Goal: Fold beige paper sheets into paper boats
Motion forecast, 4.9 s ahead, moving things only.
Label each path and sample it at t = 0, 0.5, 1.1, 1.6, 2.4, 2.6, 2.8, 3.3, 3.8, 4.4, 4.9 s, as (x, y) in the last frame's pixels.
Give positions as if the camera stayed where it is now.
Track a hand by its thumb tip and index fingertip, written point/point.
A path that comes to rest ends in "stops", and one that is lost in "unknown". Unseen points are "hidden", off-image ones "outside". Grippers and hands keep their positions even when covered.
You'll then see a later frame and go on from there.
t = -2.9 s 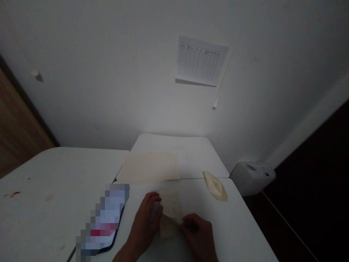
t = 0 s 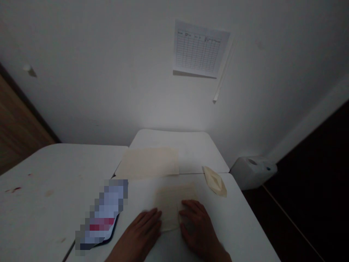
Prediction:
left hand: (158, 235)/(165, 224) (155, 226)/(165, 218) (163, 208)/(168, 206) (168, 201)/(171, 199) (170, 197)/(170, 200) (170, 197)/(170, 200) (170, 197)/(171, 199) (170, 197)/(172, 199) stops
right hand: (186, 226)/(180, 214) (186, 228)/(178, 204) (187, 227)/(181, 198) (185, 227)/(181, 199) (184, 226)/(181, 201) (183, 227)/(180, 201) (183, 227)/(178, 204) (183, 227)/(178, 204) (183, 227)/(179, 204) (180, 216)/(177, 205) (180, 220)/(176, 200)

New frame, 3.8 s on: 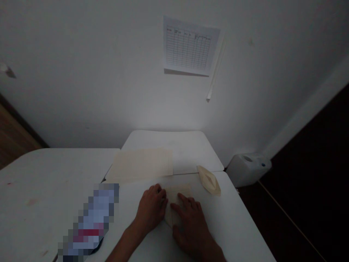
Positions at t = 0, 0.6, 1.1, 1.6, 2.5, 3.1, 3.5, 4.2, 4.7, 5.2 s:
left hand: (164, 200)/(165, 200) (164, 201)/(165, 199) (164, 201)/(165, 199) (165, 200)/(165, 199) (167, 216)/(169, 198) (166, 216)/(169, 198) (166, 216)/(169, 197) (160, 236)/(174, 229) (157, 229)/(169, 221) (150, 216)/(157, 208)
right hand: (176, 230)/(172, 206) (173, 219)/(170, 207) (173, 223)/(169, 202) (175, 234)/(169, 202) (175, 235)/(170, 200) (173, 230)/(170, 200) (173, 234)/(169, 200) (171, 233)/(170, 200) (173, 234)/(170, 201) (173, 235)/(170, 201)

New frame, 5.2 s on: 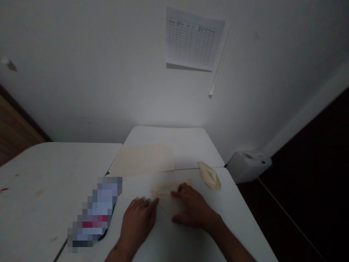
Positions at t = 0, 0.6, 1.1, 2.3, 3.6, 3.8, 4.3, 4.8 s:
left hand: (152, 208)/(159, 200) (147, 203)/(151, 195) (163, 213)/(170, 206) (168, 198)/(169, 191) (170, 194)/(170, 195) (170, 194)/(170, 195) (167, 193)/(169, 192) (166, 193)/(169, 192)
right hand: (175, 226)/(171, 194) (175, 226)/(172, 193) (175, 225)/(173, 192) (180, 222)/(177, 203) (177, 221)/(177, 205) (177, 222)/(176, 202) (177, 222)/(173, 200) (176, 222)/(172, 197)

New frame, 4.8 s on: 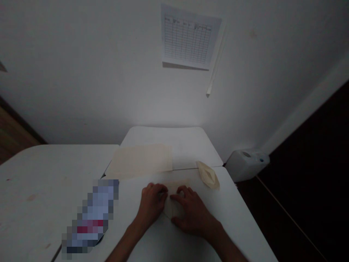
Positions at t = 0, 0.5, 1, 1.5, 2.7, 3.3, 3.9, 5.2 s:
left hand: (164, 194)/(167, 193) (165, 194)/(167, 193) (164, 194)/(167, 194) (164, 194)/(168, 194) (157, 223)/(168, 214) (145, 207)/(149, 197) (154, 220)/(169, 214) (169, 203)/(172, 193)
right hand: (175, 224)/(171, 198) (175, 225)/(171, 195) (174, 223)/(170, 196) (174, 223)/(170, 195) (173, 223)/(170, 195) (174, 223)/(170, 195) (175, 222)/(170, 200) (179, 235)/(172, 224)

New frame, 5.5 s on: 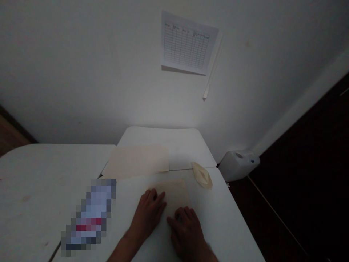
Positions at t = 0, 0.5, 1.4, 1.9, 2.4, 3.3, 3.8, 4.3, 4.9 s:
left hand: (162, 202)/(165, 195) (147, 194)/(145, 188) (163, 210)/(169, 200) (166, 217)/(171, 211) (174, 220)/(173, 211) (167, 216)/(171, 218) (163, 211)/(168, 210) (165, 215)/(168, 214) (164, 216)/(170, 208)
right hand: (173, 232)/(167, 222) (173, 231)/(167, 223) (187, 214)/(184, 200) (191, 204)/(192, 192) (189, 205)/(191, 190) (184, 205)/(180, 205) (178, 197)/(175, 192) (177, 196)/(174, 190) (176, 194)/(173, 187)

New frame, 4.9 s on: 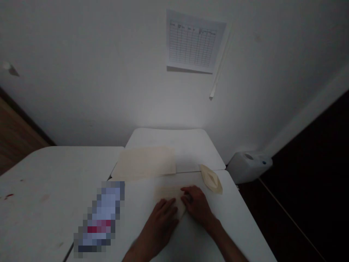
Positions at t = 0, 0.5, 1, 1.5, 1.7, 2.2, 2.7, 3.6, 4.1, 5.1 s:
right hand: (185, 197)/(181, 190) (184, 197)/(179, 192) (184, 197)/(180, 192) (190, 213)/(183, 211) (191, 225)/(182, 218) (190, 230)/(177, 220) (196, 206)/(191, 197) (195, 209)/(189, 199) (194, 206)/(188, 198) (186, 201)/(187, 198)

